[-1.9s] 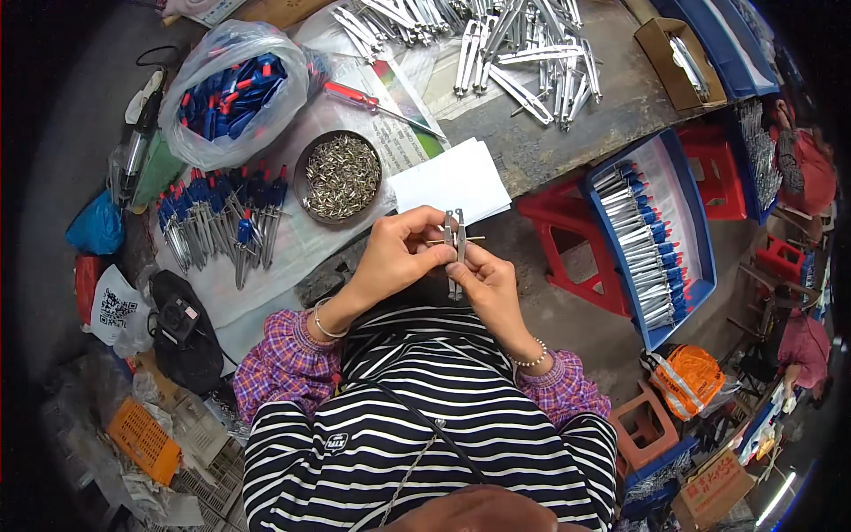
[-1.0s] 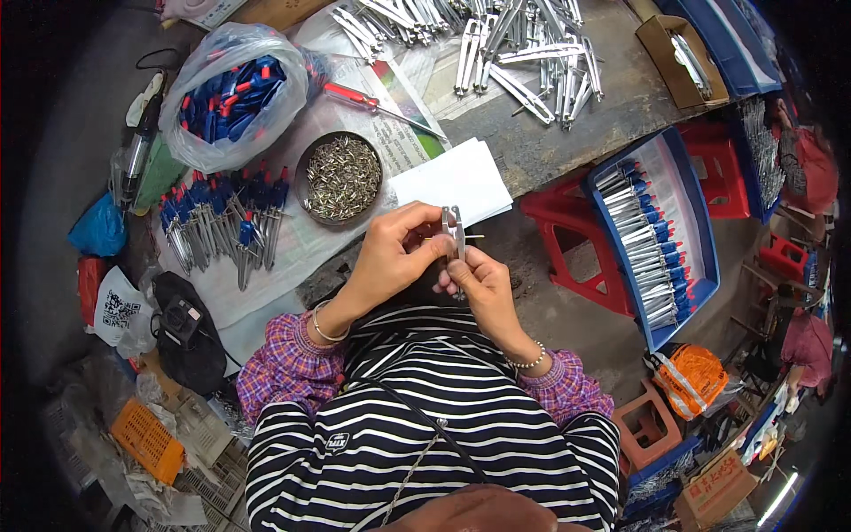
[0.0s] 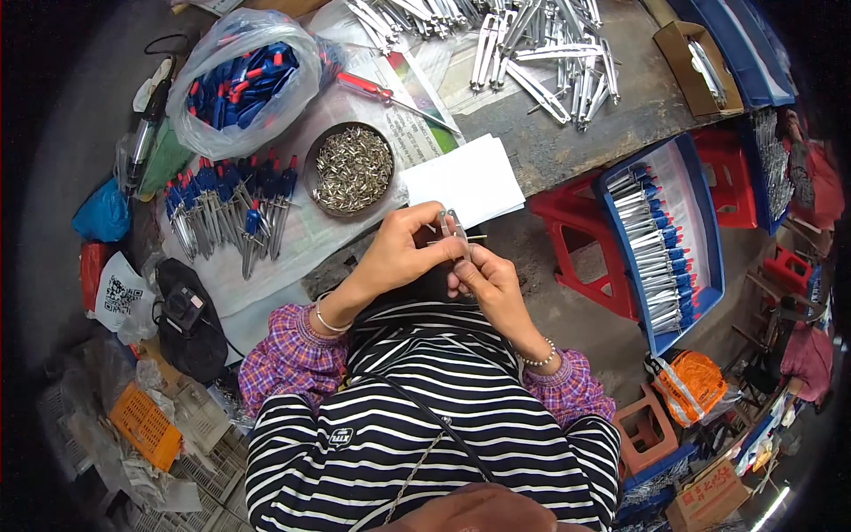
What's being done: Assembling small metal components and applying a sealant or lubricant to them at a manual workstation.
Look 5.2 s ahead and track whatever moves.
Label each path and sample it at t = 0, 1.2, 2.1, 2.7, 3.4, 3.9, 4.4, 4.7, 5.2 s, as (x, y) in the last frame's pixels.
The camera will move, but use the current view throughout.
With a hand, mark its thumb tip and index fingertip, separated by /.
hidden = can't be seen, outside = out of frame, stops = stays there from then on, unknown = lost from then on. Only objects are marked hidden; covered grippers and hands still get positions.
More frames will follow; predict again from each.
silver metal compass legs with cross screw: (459, 247) (457, 257) (453, 272) (460, 256) (454, 270) (464, 246) (446, 253) stops
left hand: (457, 254)/(451, 241) (457, 246)/(450, 248) (451, 256)/(460, 246) (450, 246)/(455, 228) (443, 252)/(446, 245) (442, 239)/(455, 217) (443, 255)/(439, 237) (448, 253)/(443, 238) (443, 255)/(446, 230)
right hand: (456, 263)/(445, 267) (457, 268)/(442, 271) (469, 274)/(456, 300) (458, 263)/(437, 258) (456, 274)/(436, 267) (465, 262)/(458, 245) (451, 275)/(447, 256) stops

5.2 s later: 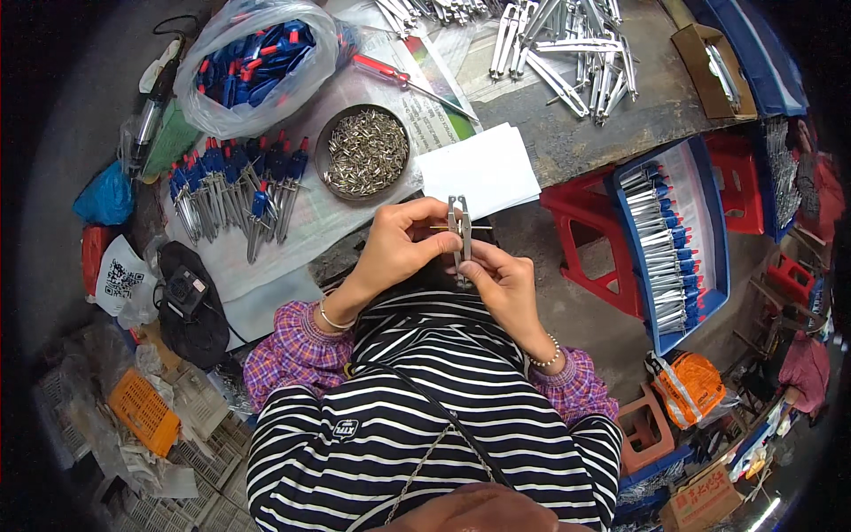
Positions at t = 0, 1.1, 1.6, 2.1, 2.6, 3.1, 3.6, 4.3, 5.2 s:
silver metal compass legs with cross screw: (460, 239) (455, 243) (451, 243) (449, 246) (452, 275) (494, 241) (499, 233) (553, 191) (549, 188)
red-handled screwdriver: (411, 85) (411, 85) (411, 85) (411, 85) (411, 85) hidden hidden (412, 81) (531, 97)
left hand: (456, 243)/(459, 218) (455, 230)/(454, 226) (453, 232)/(453, 224) (448, 240)/(445, 229) (438, 241)/(448, 232) (479, 220)/(485, 214) (493, 224)/(500, 211) (382, 77)/(404, 59) (544, 134)/(546, 125)
right hand: (465, 265)/(456, 242) (459, 266)/(449, 242) (457, 267)/(447, 245) (456, 268)/(445, 244) (473, 291)/(443, 290) (490, 257)/(483, 240) (499, 250)/(485, 245) (558, 208)/(563, 206) (557, 214)/(558, 212)

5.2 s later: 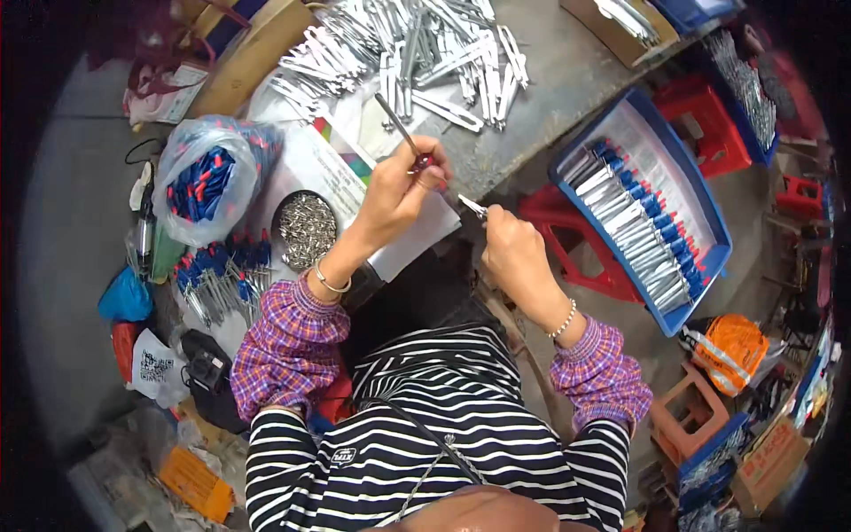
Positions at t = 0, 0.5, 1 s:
silver metal compass legs with cross screw: (481, 211) (504, 231) (459, 268)
red-handled screwdriver: (410, 141) (333, 166) (318, 145)
left hand: (439, 168)/(439, 158) (324, 171)/(328, 156) (228, 204)/(216, 180)
right hand: (498, 233)/(496, 231) (506, 238)/(504, 244) (456, 277)/(453, 286)

